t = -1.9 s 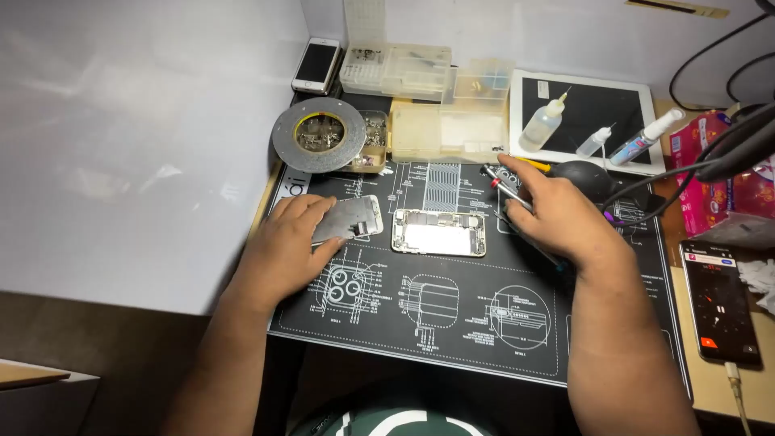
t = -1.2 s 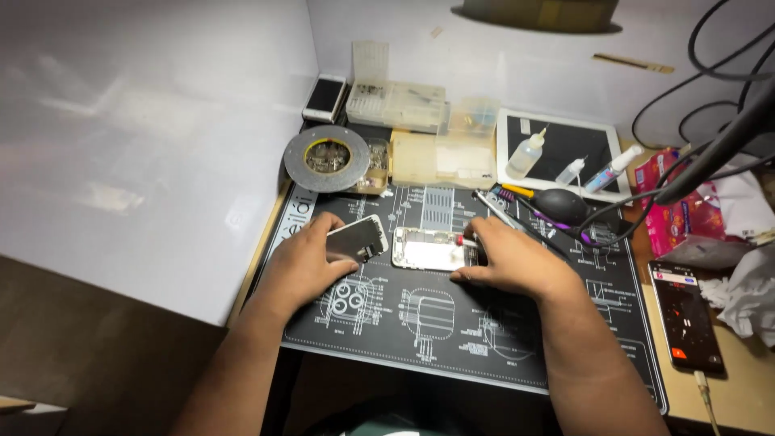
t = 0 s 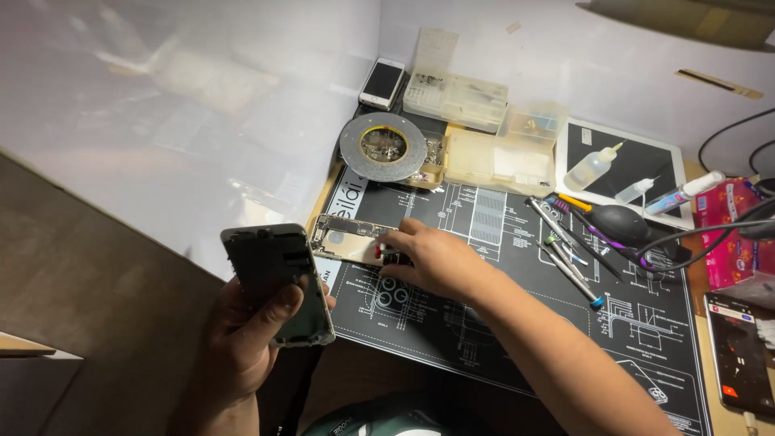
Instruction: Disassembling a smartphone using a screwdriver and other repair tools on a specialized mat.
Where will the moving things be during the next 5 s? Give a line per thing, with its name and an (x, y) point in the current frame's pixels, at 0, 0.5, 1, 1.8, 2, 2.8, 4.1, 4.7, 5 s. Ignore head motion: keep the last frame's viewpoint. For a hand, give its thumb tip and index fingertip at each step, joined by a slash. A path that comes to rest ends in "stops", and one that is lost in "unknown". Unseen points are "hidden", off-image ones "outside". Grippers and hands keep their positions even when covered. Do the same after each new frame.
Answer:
white-framed phone screen assembly: (279, 285) (292, 276) (338, 244) (486, 198) (487, 200) (485, 216) (490, 210) stops
opened gold phone housing: (357, 242) (360, 219) (372, 225) stops
red-capped screwdriver: (392, 253) (361, 269) (399, 266) (593, 225) (584, 217) (570, 225) stops
green-capped screwdriver: (566, 260) (566, 260) (566, 260) (566, 260) (566, 260) hidden (591, 216) (610, 211) (599, 208)
left hand: (294, 293)/(312, 276) (305, 286)/(321, 269) (350, 248)/(358, 229) (506, 207)/(494, 203) (505, 206)/(492, 203) (510, 214)/(494, 207) (505, 203)/(501, 194) stops
right hand: (382, 273)/(379, 243) (369, 259)/(357, 243) (394, 260)/(379, 248) (577, 247)/(581, 232) (572, 245)/(570, 227) (575, 234)/(575, 232) (578, 220)/(569, 222) (600, 210)/(588, 220) (590, 220)/(582, 212)

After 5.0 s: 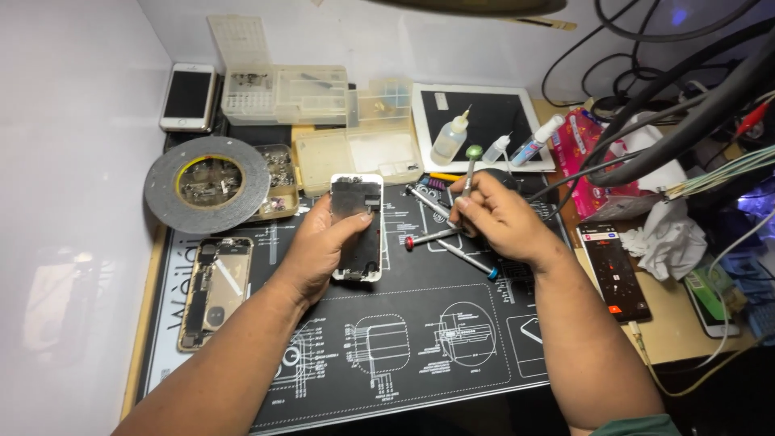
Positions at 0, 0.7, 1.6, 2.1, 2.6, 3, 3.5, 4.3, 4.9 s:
white-framed phone screen assembly: (357, 228) (359, 234) (343, 241) (348, 240) (343, 233) (343, 235) (346, 234) (356, 236) (344, 240)
red-capped screwdriver: (436, 236) (436, 236) (436, 236) (436, 236) (429, 240) (434, 213) (468, 183) (428, 224) (417, 246)
green-capped screwdriver: (467, 185) (451, 198) (395, 211) stops
left hand: (368, 217)/(364, 203) (339, 197)/(351, 202) (347, 191)/(353, 203) (334, 204)/(338, 207) (326, 196)/(333, 200) (325, 198)/(330, 203) (333, 198)/(337, 203) (342, 205)/(343, 207) (360, 192)/(356, 188)
right hand: (462, 201)/(453, 193) (443, 201)/(435, 190) (412, 217)/(407, 212) (462, 202)/(456, 193) (441, 236)/(433, 226) (445, 217)/(444, 212) (481, 174)/(474, 172) (437, 229)/(447, 220) (414, 244)/(406, 236)

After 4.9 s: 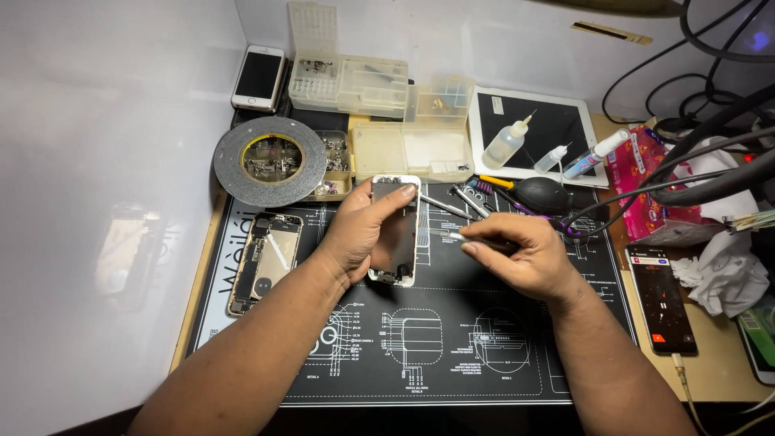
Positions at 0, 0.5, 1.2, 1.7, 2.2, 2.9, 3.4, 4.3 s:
white-framed phone screen assembly: (395, 230) (382, 216) (382, 216) (384, 218) (381, 217) (382, 222) (379, 218) (374, 214)
red-capped screwdriver: (487, 241) (465, 255) (459, 255) (458, 256) (458, 256) (457, 261) (480, 241) (455, 236)
left hand: (418, 185)/(412, 181) (390, 168)/(387, 167) (393, 168)/(389, 167) (397, 171)/(392, 166) (392, 167)/(388, 165) (402, 172)/(394, 170) (383, 167)/(381, 171) (365, 165)/(379, 170)
right hand: (464, 242)/(458, 234) (460, 256)/(450, 254) (456, 258)/(444, 254) (455, 258)/(444, 254) (456, 257)/(445, 255) (448, 265)/(440, 261) (473, 247)/(465, 238) (461, 241)/(454, 227)

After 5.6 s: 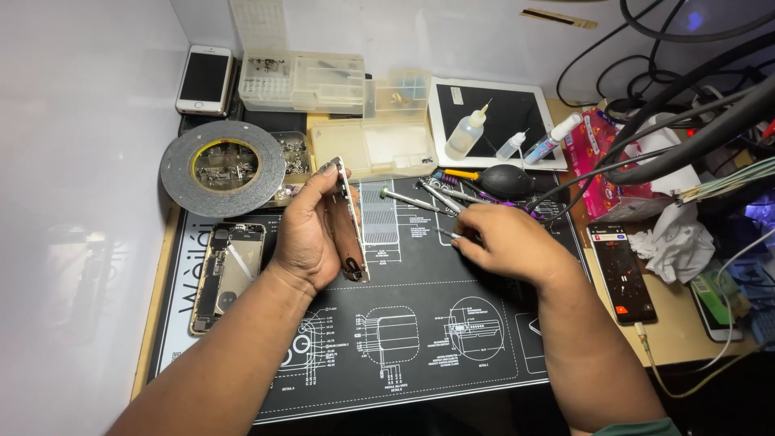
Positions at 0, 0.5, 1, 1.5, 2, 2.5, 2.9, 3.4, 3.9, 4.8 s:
white-framed phone screen assembly: (346, 219) (356, 227) (368, 217) (372, 194) (387, 199) (391, 199) (392, 199) (390, 198) stops
blue-capped screwdriver: hidden (494, 220) (495, 215) (492, 195) (476, 193) stops
left hand: (335, 169)/(347, 173) (359, 181)/(362, 174) (364, 188)/(365, 185) (389, 200)/(376, 176) (401, 207)/(393, 194) (414, 217)/(399, 189) (415, 221)/(402, 191) (415, 220)/(400, 192) (415, 217)/(396, 189) (411, 217)/(390, 194)
right hand: (461, 242)/(461, 236) (479, 197)/(476, 192) (478, 202)/(477, 174) (459, 208)/(455, 192) (444, 212)/(524, 141) (447, 211)/(534, 148) (445, 212)/(534, 151) (444, 212)/(538, 151) (440, 214)/(529, 155) (465, 206)/(530, 155)

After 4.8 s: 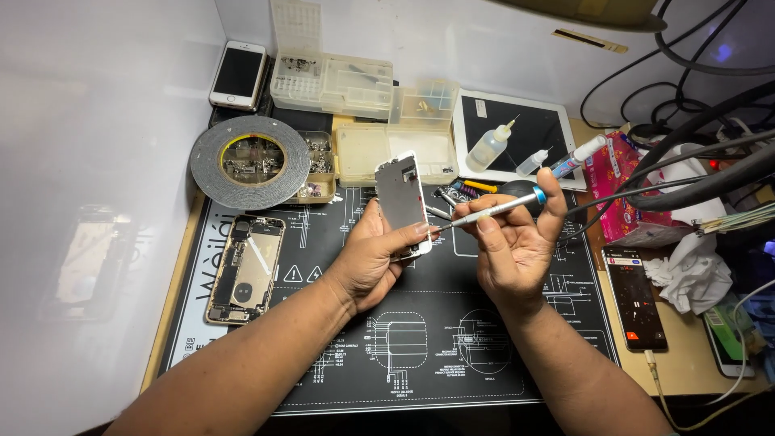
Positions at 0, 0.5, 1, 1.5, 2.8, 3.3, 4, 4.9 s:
white-framed phone screen assembly: (403, 206) (402, 204) (399, 203) (400, 203) (347, 156) (329, 146) (325, 148) (352, 167)
blue-capped screwdriver: (492, 211) (494, 209) (494, 210) (495, 209) (444, 193) (402, 179) (405, 172) (478, 278)
left hand: (429, 227)/(409, 202) (429, 227)/(408, 203) (424, 224)/(405, 200) (427, 224)/(408, 197) (374, 173)/(352, 147) (360, 168)/(335, 138) (345, 171)/(328, 140) (359, 168)/(353, 164)
right hand: (484, 220)/(553, 175) (482, 220)/(557, 175) (473, 223)/(558, 176) (469, 228)/(559, 176) (418, 230)/(423, 194) (380, 226)/(383, 182) (378, 213)/(384, 170) (470, 262)/(445, 237)

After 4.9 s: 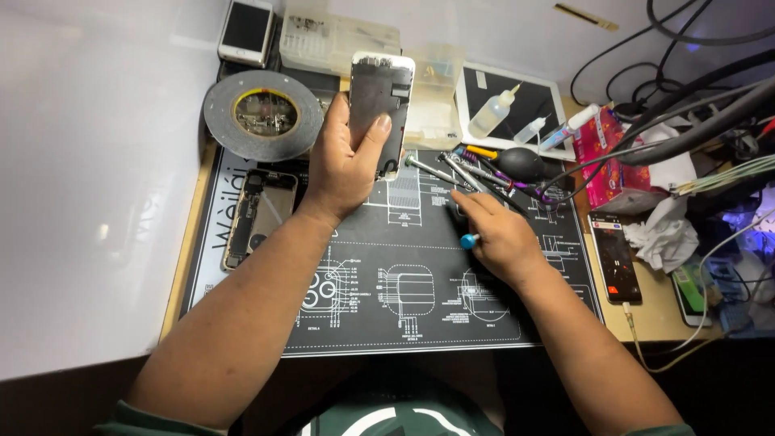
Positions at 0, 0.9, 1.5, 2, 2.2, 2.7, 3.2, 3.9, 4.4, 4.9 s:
white-framed phone screen assembly: (379, 115) (386, 146) (401, 171) (411, 180) (413, 180) (421, 182) stops
blue-capped screwdriver: (481, 235) (525, 228) (503, 161) (495, 156) stops
left hand: (386, 116)/(379, 113) (398, 136)/(396, 126) (427, 147)/(414, 148) (438, 155)/(432, 155) (433, 157)/(430, 160) (437, 155)/(438, 158) stops
right hand: (473, 221)/(452, 196) (537, 215)/(458, 190) (481, 159)/(471, 149) (475, 165)/(543, 125) (475, 159)/(555, 127) (475, 154)/(548, 130) (477, 155)/(547, 130) (475, 157)/(551, 136) stops

